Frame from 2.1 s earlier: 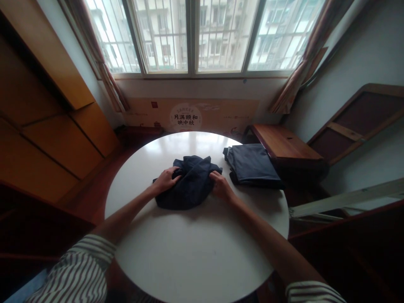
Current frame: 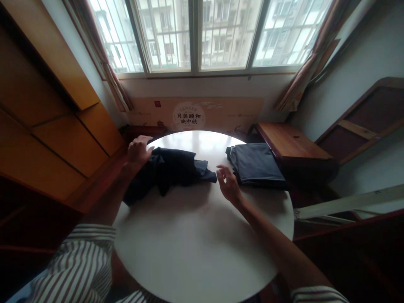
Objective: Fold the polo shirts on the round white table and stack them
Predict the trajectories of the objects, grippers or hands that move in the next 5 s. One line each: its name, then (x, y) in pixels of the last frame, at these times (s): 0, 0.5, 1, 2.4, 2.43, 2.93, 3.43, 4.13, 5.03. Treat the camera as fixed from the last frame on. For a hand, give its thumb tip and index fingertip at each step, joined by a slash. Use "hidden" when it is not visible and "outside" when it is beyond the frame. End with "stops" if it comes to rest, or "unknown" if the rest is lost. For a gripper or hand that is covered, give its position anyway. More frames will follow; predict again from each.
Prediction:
navy short-sleeved button-up shirt: (169, 170) (172, 171) (175, 178) (188, 184) (188, 184) (184, 194) (187, 150) (184, 171) (190, 175)
left hand: (156, 146)/(155, 145) (170, 181)/(175, 176) (171, 169)/(171, 161) (164, 171)/(159, 163) (165, 172)/(160, 164) (154, 156)/(153, 155) (174, 167)/(174, 160) (166, 165)/(165, 164) (176, 176)/(175, 178)
right hand: (216, 173)/(214, 169) (210, 178)/(208, 178) (214, 172)/(215, 161) (219, 179)/(220, 183) (219, 181)/(219, 178) (234, 170)/(220, 174) (217, 157)/(212, 154) (202, 189)/(201, 186) (226, 207)/(223, 195)

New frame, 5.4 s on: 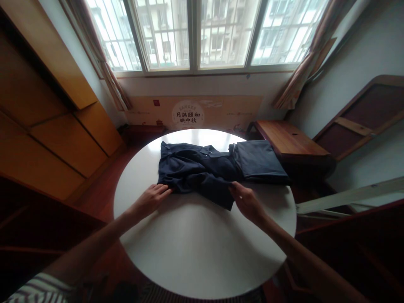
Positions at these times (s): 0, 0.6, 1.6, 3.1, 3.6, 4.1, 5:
navy short-sleeved button-up shirt: (196, 171) (194, 197) (195, 182) (189, 201) (193, 190) (193, 187) (189, 195)
left hand: (166, 196)/(175, 191) (185, 167)/(187, 165) (185, 163)/(188, 160) (187, 165)/(186, 157) (192, 153)/(191, 147) (190, 153)/(190, 147) (147, 224)/(149, 225)
right hand: (230, 187)/(226, 190) (237, 174)/(240, 179) (221, 220)/(222, 224) (198, 173)/(198, 168) unknown

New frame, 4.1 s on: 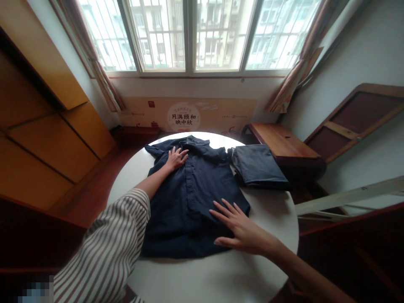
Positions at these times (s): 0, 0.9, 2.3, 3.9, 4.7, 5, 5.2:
navy short-sleeved button-up shirt: (191, 194) (188, 205) (193, 200) (187, 199) (186, 200) stops
left hand: (188, 157)/(188, 151) (143, 239)/(146, 240) (193, 159)/(191, 151) (132, 154)/(133, 155) (146, 271)/(152, 245) (141, 271)/(149, 265) (133, 280)/(144, 276)
right hand: (218, 241)/(211, 209) (243, 238)/(240, 238) (206, 139)/(207, 134) (234, 142)/(236, 131) (245, 258)/(231, 243) (244, 263)/(231, 253) (253, 269)/(243, 270)

